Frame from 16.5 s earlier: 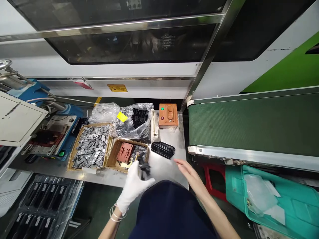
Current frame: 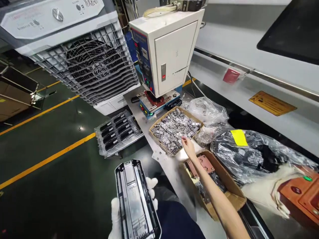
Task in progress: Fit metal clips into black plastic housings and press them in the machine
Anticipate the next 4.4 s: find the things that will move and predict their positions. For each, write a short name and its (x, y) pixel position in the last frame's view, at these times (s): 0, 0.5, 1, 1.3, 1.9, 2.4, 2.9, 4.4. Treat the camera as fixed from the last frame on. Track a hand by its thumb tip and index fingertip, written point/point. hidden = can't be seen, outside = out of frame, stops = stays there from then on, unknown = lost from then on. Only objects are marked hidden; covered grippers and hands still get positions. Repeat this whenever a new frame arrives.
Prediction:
black plastic housing: (137, 201) (142, 181) (155, 191) (172, 171) (177, 179) (173, 176) (172, 170) (174, 171)
flat metal clip: hidden hidden (188, 146) (222, 163) (205, 191) (174, 185) (175, 175) (175, 176)
left hand: (117, 197)/(145, 182) (120, 180)/(150, 164) (143, 201)/(173, 178) (169, 177)/(170, 158) (171, 177)/(171, 169) (160, 170)/(168, 161) (159, 165)/(167, 156) (160, 161)/(171, 156)
right hand: (178, 138)/(179, 139) (173, 138)/(176, 139) (188, 136)/(187, 141) (223, 168)/(220, 160) (212, 196)/(207, 187) (175, 193)/(176, 182) (181, 175)/(179, 163) (180, 178)/(174, 179)

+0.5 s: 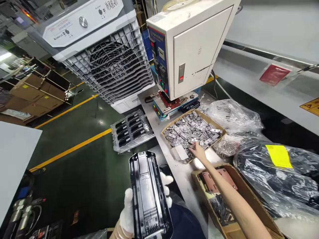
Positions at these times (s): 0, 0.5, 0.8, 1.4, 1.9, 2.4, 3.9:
black plastic housing: (149, 196) (163, 215) (183, 189) (189, 201) (185, 192) (184, 186) (186, 187)
flat metal clip: hidden (204, 156) (253, 195) (226, 229) (186, 210) (187, 193) (187, 193)
left hand: (126, 191)/(159, 176) (148, 227)/(185, 201) (180, 195)/(182, 173) (182, 197)/(183, 186) (169, 183)/(179, 174) (169, 178)/(179, 170) (170, 172)/(183, 169)
right hand: (186, 143)/(189, 145) (205, 145)/(202, 150) (256, 204)/(250, 188) outside/(229, 221) (187, 220)/(188, 206) (194, 196)/(193, 179) (193, 198)/(185, 196)

